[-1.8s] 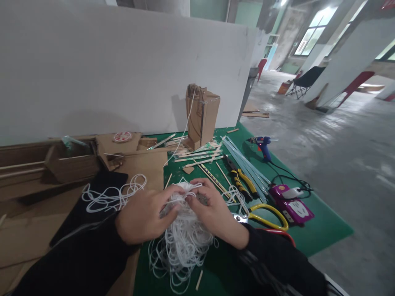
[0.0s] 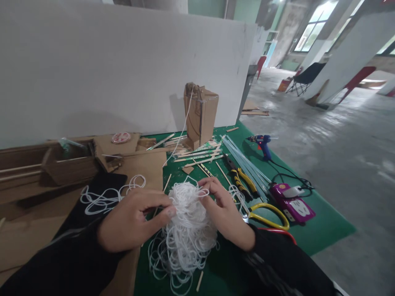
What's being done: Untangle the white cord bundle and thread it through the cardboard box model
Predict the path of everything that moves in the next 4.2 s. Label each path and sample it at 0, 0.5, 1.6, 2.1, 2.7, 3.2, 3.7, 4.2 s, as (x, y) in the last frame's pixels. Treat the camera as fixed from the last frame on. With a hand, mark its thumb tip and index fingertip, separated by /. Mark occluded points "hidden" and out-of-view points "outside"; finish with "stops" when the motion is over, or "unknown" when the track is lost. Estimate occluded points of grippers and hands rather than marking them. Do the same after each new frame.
tangled white cord bundle: (186, 228) (179, 233) (182, 239) (183, 242) (183, 233) (184, 236) (191, 244) (191, 233)
left hand: (174, 207)/(163, 223) (174, 220)/(166, 235) (173, 232)/(160, 247) (174, 234)/(165, 247) (172, 230)/(179, 220) (188, 215)/(187, 194) (183, 216)/(189, 206) (193, 207)/(193, 206)
right hand: (201, 194)/(201, 199) (189, 217)/(182, 215) (184, 215)/(180, 209) (184, 219)/(180, 212) (195, 213)/(193, 212) (192, 207)/(188, 208) (194, 203)/(189, 207) (204, 204)/(200, 211)

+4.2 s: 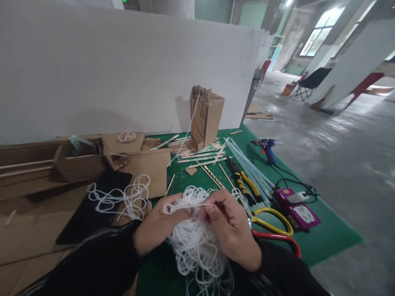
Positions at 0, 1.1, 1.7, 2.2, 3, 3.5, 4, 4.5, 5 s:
tangled white cord bundle: (196, 234) (197, 233) (202, 228) (203, 220) (200, 220) (197, 218) (201, 213) (202, 219) (200, 222)
left hand: (198, 208)/(198, 207) (194, 210)/(194, 211) (184, 209)/(187, 196) (172, 201)/(170, 211) (204, 199)/(207, 181) (203, 193)/(199, 191) (203, 209)/(200, 189) (199, 213)/(204, 194) (203, 206)/(204, 196)
right hand: (209, 205)/(205, 212) (218, 204)/(215, 210) (219, 195)/(217, 202) (228, 189)/(226, 193) (209, 233)/(204, 240) (217, 234)/(213, 241) (214, 217)/(213, 216) (215, 216)/(219, 225) (216, 211)/(222, 223)

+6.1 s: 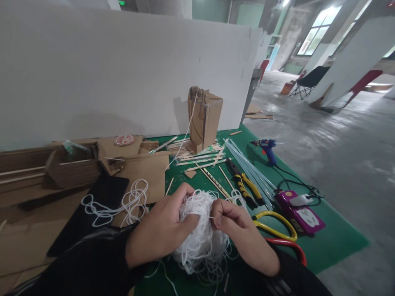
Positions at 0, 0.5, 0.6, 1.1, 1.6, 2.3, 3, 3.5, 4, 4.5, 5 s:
left hand: (193, 211)/(195, 202) (199, 217)/(196, 209) (196, 213)/(195, 206) (191, 212)/(193, 205) (199, 212)/(199, 214) (202, 216)/(199, 210) (201, 215)/(202, 212) (192, 214)/(194, 211) (202, 219)/(209, 212) (195, 211)/(202, 206) (195, 213)/(197, 208)
right hand: (213, 218)/(222, 229) (205, 223)/(218, 230) (208, 223)/(220, 232) (212, 212)/(224, 228) (220, 214)/(227, 227) (210, 214)/(212, 219) (212, 219)/(215, 220) (213, 221)/(214, 220) (211, 224)/(212, 220) (209, 225)/(212, 222) (203, 224)/(214, 227)

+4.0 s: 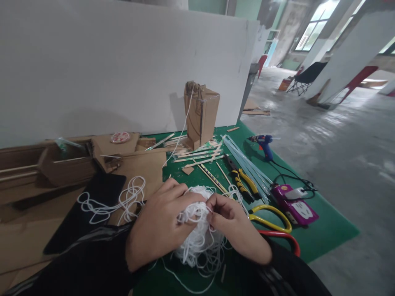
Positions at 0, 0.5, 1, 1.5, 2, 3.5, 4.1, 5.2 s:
tangled white cord bundle: (197, 232) (195, 231) (195, 232) (196, 235) (201, 235) (201, 236) (201, 237) (202, 241)
left hand: (199, 214)/(205, 206) (192, 206)/(199, 200) (191, 208)/(193, 203) (189, 211)/(193, 201) (194, 211)/(204, 214) (191, 215)/(192, 219) (195, 215)/(196, 219) (196, 216)/(197, 219)
right hand: (208, 218)/(209, 215) (206, 219)/(209, 217) (200, 218)/(211, 221) (204, 216)/(213, 219) (208, 212)/(215, 216) (212, 214)/(215, 222) (207, 212)/(212, 222) (200, 213)/(211, 222)

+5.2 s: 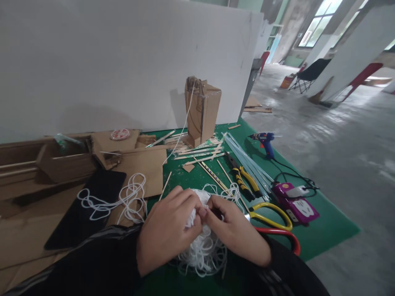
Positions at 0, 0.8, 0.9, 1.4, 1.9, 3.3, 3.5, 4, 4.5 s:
tangled white cord bundle: (202, 238) (203, 240) (203, 242) (199, 239) (201, 234) (197, 224) stops
left hand: (196, 213)/(197, 216) (190, 222)/(194, 226) (196, 220)/(192, 226) (195, 217)/(187, 220) (197, 203)/(196, 200) (181, 203)/(188, 206) (181, 201)/(187, 202) stops
right hand: (201, 211)/(212, 220) (204, 213)/(210, 222) (204, 213)/(210, 222) (204, 214)/(213, 223) (206, 209)/(215, 221) (234, 211)/(238, 227) (247, 205)/(252, 221) (287, 207)/(289, 229) (337, 202)/(346, 229)

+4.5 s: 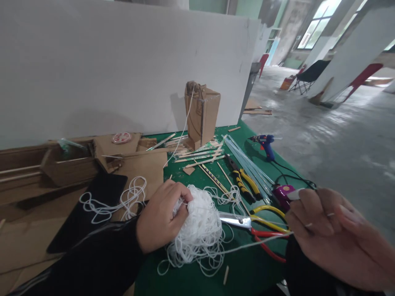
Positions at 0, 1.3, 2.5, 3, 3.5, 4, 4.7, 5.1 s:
tangled white cord bundle: (196, 228) (184, 230) (189, 243) (187, 239) (185, 240) (187, 235) stops
left hand: (182, 203)/(189, 203) (178, 190)/(186, 194) (184, 212)/(189, 215) (188, 215)/(177, 225) (188, 210)/(174, 224) (189, 207)/(174, 222) (190, 205)/(177, 225) (190, 207)/(177, 225)
right hand: (336, 205)/(345, 232) (194, 221)/(195, 221) (204, 201)/(205, 228) (247, 233)/(262, 242) (382, 158)/(344, 200) unknown

